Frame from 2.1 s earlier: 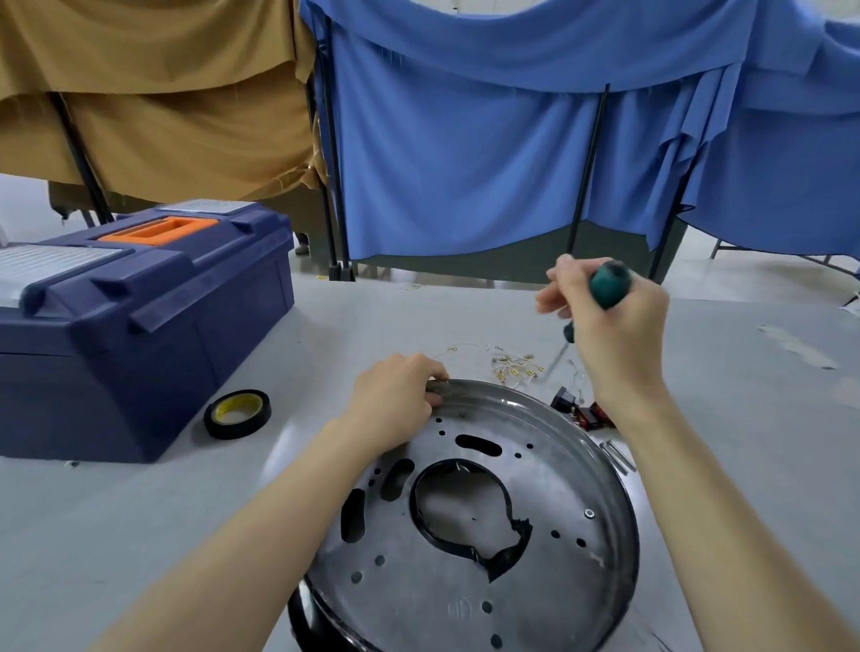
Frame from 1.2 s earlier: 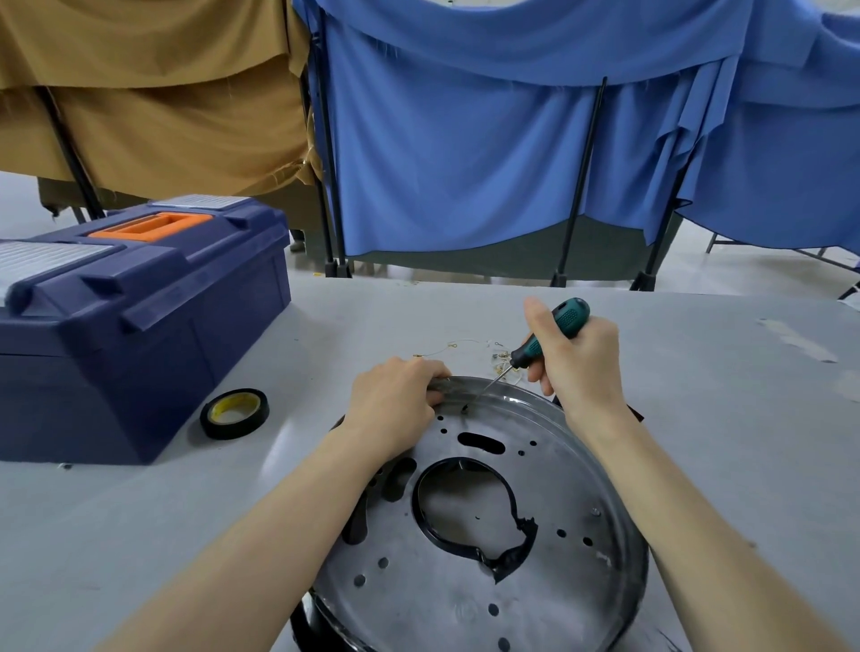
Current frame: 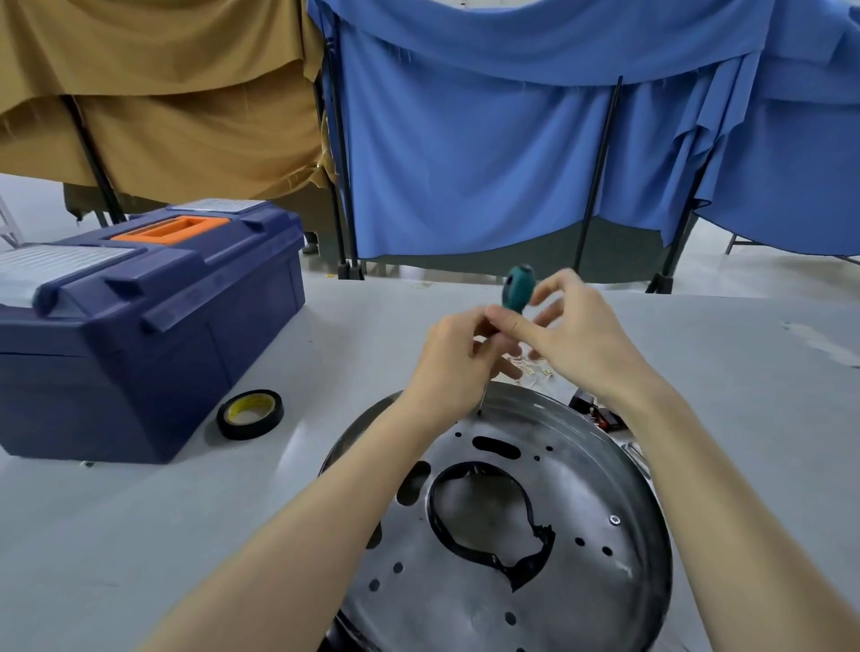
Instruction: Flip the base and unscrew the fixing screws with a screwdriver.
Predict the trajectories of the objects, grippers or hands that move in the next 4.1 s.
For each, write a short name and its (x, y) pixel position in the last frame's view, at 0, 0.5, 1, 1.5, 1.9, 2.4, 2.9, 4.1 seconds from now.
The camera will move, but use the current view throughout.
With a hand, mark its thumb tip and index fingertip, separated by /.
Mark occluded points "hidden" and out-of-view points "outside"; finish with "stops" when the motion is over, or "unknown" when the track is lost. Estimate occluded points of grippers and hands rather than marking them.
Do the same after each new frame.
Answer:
green-handled screwdriver: (504, 327) (491, 323) (486, 328) (478, 328) (491, 328) (488, 329) (494, 328) (498, 327)
left hand: (505, 332)/(517, 337) (499, 329)/(498, 341) (476, 336)/(495, 346) (492, 347)/(477, 352) (504, 345)/(495, 343) (507, 339)/(482, 353) (490, 335)/(507, 331) (488, 330)/(506, 347)
right hand: (488, 303)/(525, 304) (472, 302)/(509, 275) (475, 309)/(502, 295) (476, 313)/(468, 277) (479, 317)/(490, 249) (495, 320)/(483, 247) (491, 312)/(490, 257) (504, 298)/(496, 244)

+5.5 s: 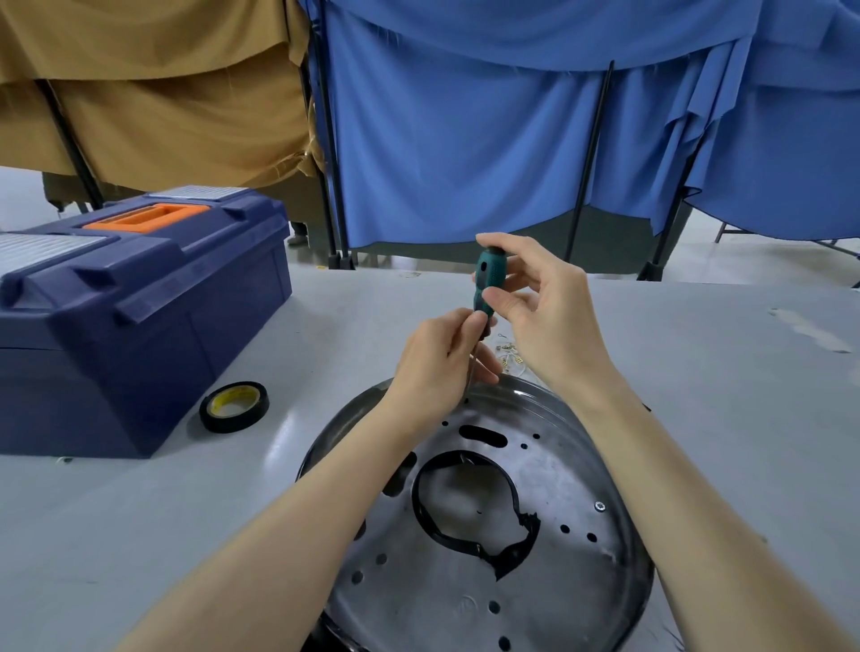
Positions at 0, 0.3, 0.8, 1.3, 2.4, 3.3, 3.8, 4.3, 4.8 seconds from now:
left hand: (478, 313)/(489, 334) (498, 321)/(482, 335) (499, 321)/(476, 334) (486, 319)/(488, 333) (491, 325)/(485, 331) (482, 321)/(485, 332) (485, 326)/(478, 337) (491, 323)/(480, 336) (489, 320)/(480, 335)
right hand: (488, 293)/(479, 236) (478, 285)/(489, 226) (479, 294)/(477, 237) (483, 288)/(487, 227) (474, 286)/(480, 249) (471, 285)/(469, 241) (461, 292)/(472, 245) stops

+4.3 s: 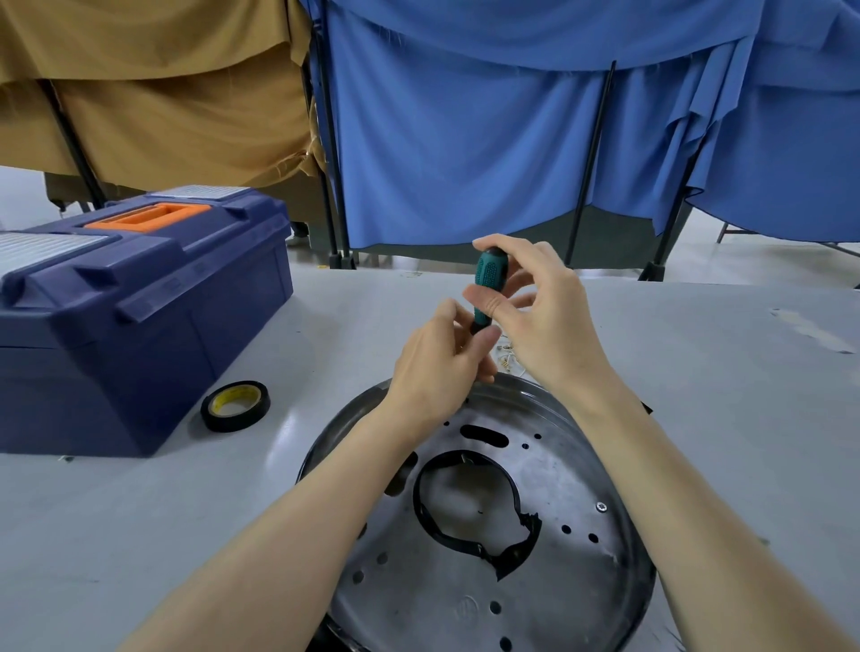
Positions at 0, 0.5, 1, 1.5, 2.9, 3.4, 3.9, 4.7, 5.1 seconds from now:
left hand: (491, 323)/(481, 336) (489, 320)/(481, 335) (495, 320)/(484, 332) (491, 314)/(488, 328) (486, 321)/(477, 330) (474, 315)/(491, 334) (476, 326)/(495, 327) (491, 328)/(481, 325) (485, 324)/(480, 330)
right hand: (463, 286)/(473, 238) (465, 291)/(476, 245) (475, 288)/(479, 235) (477, 284)/(483, 222) (489, 292)/(473, 238) (486, 289)/(476, 246) (483, 294)/(476, 247) (484, 294)/(471, 238) (478, 289)/(481, 226)

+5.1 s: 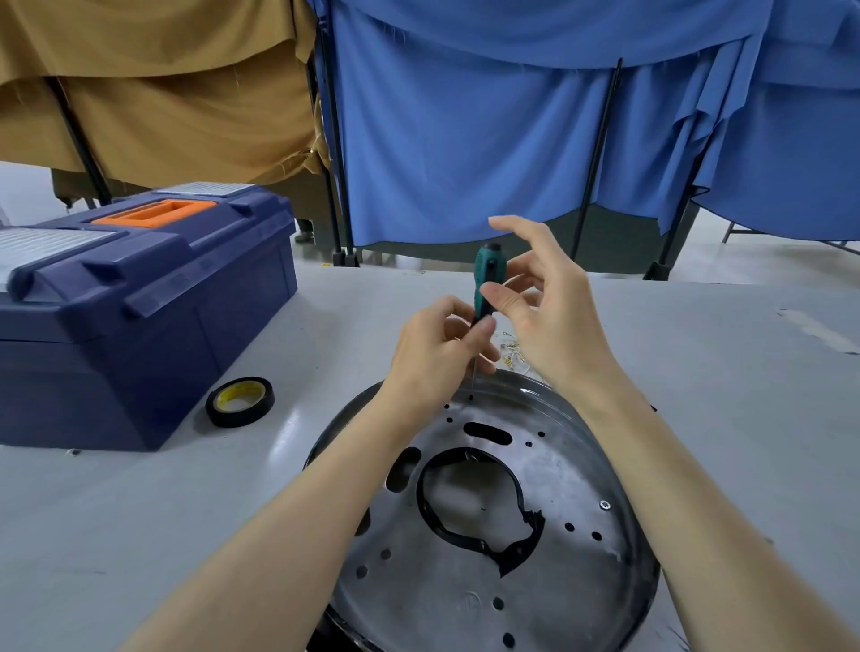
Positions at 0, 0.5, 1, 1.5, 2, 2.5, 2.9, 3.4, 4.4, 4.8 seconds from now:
right hand: (483, 286)/(487, 223) (485, 296)/(491, 237) (486, 290)/(480, 240) (485, 296)/(472, 248) (473, 287)/(472, 240) (469, 289)/(471, 242) (474, 285)/(475, 232) (480, 286)/(479, 246) stops

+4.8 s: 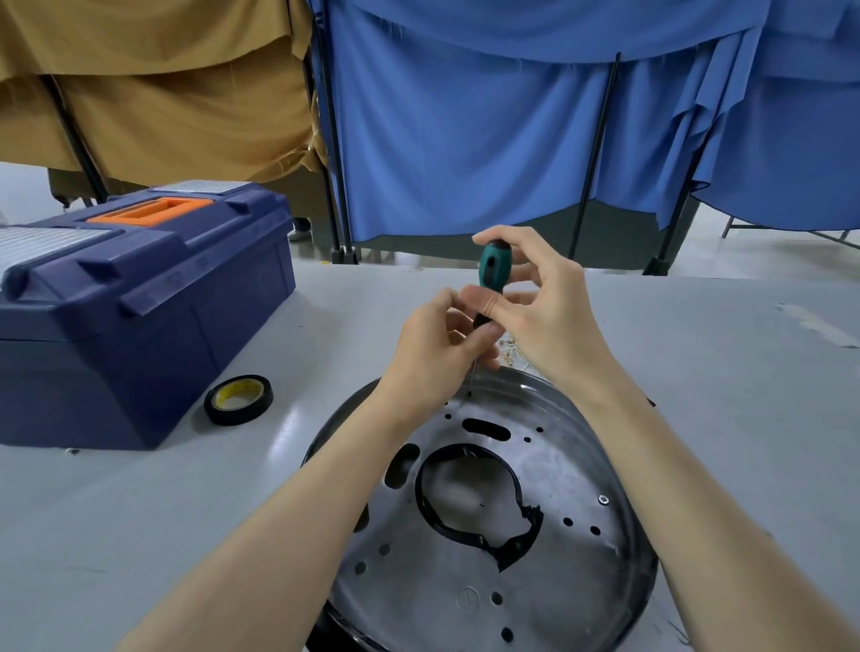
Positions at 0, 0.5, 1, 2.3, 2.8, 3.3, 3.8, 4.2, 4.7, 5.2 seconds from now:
left hand: (493, 320)/(482, 319) (500, 322)/(476, 318) (502, 329)/(486, 318) (488, 315)/(488, 325) (475, 309)/(490, 315) (471, 313)/(491, 323) (487, 321)/(488, 326) (482, 317)/(485, 326) (501, 322)/(479, 318) (474, 311)/(487, 321)
right hand: (464, 287)/(472, 238) (466, 284)/(475, 222) (481, 284)/(485, 225) (489, 291)/(482, 235) (491, 285)/(484, 242) (492, 281)/(484, 240) (474, 277)/(477, 229) (471, 280)/(472, 232) (468, 285)/(480, 216) (489, 283)/(482, 234)

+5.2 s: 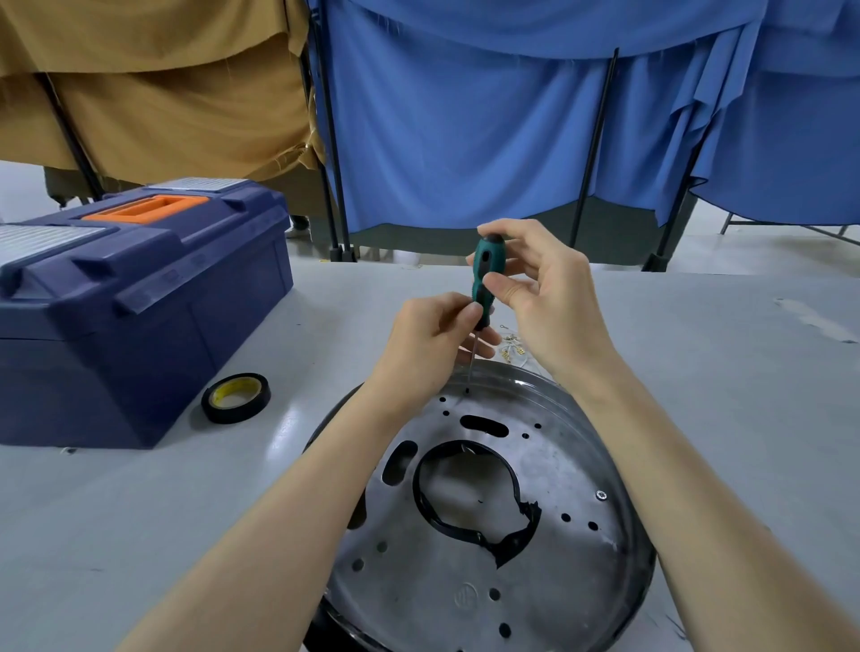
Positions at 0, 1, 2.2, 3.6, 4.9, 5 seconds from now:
left hand: (472, 307)/(486, 318) (498, 322)/(474, 314) (482, 311)/(482, 309) (491, 322)/(481, 322) (484, 307)/(489, 318) (476, 306)/(488, 320)
right hand: (487, 279)/(480, 230) (471, 279)/(477, 216) (483, 276)/(482, 223) (464, 279)/(476, 235) (478, 277)/(476, 234) (465, 276)/(471, 230)

